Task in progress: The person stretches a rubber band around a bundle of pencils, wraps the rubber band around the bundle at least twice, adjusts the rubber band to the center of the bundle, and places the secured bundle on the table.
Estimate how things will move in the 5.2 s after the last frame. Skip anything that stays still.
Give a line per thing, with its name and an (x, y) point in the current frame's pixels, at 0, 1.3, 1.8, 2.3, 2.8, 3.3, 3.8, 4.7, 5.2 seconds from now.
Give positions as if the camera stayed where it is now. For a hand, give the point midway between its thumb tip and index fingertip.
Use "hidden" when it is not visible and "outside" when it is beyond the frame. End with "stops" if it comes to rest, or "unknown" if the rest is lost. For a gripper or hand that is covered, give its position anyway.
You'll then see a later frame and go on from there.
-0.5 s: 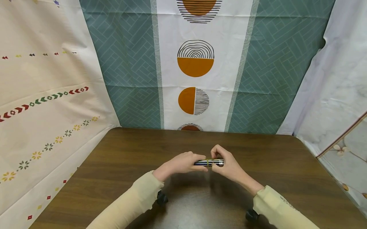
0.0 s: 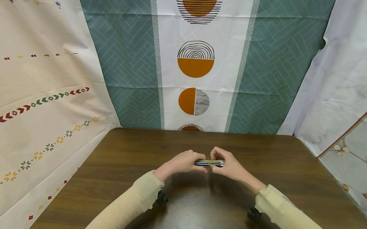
bundle of pencils: (201, 163) (203, 161) (205, 162) (206, 162) (205, 162) (205, 163) (205, 161) (206, 162) (207, 158)
left hand: (203, 171) (201, 165) (202, 166) (199, 165) (199, 164) (199, 165) (198, 162) (201, 163) (199, 159)
right hand: (212, 164) (212, 163) (206, 162) (215, 163) (212, 165) (204, 163) (212, 163) (206, 164) (213, 157)

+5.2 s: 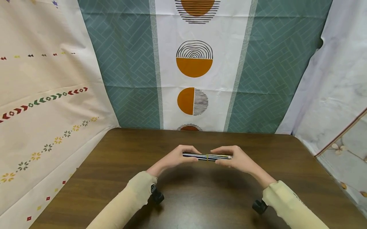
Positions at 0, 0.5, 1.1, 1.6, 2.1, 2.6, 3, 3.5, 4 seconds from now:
bundle of pencils: (206, 157) (203, 152) (205, 151) (207, 146) (207, 147) (205, 151) stops
yellow-green rubber band: (207, 157) (205, 152) (206, 151) (207, 146) (207, 147) (206, 151) stops
left hand: (198, 159) (190, 152) (187, 150) (188, 146) (188, 147) (187, 150) stops
right hand: (212, 156) (221, 153) (221, 151) (222, 147) (222, 147) (220, 151) stops

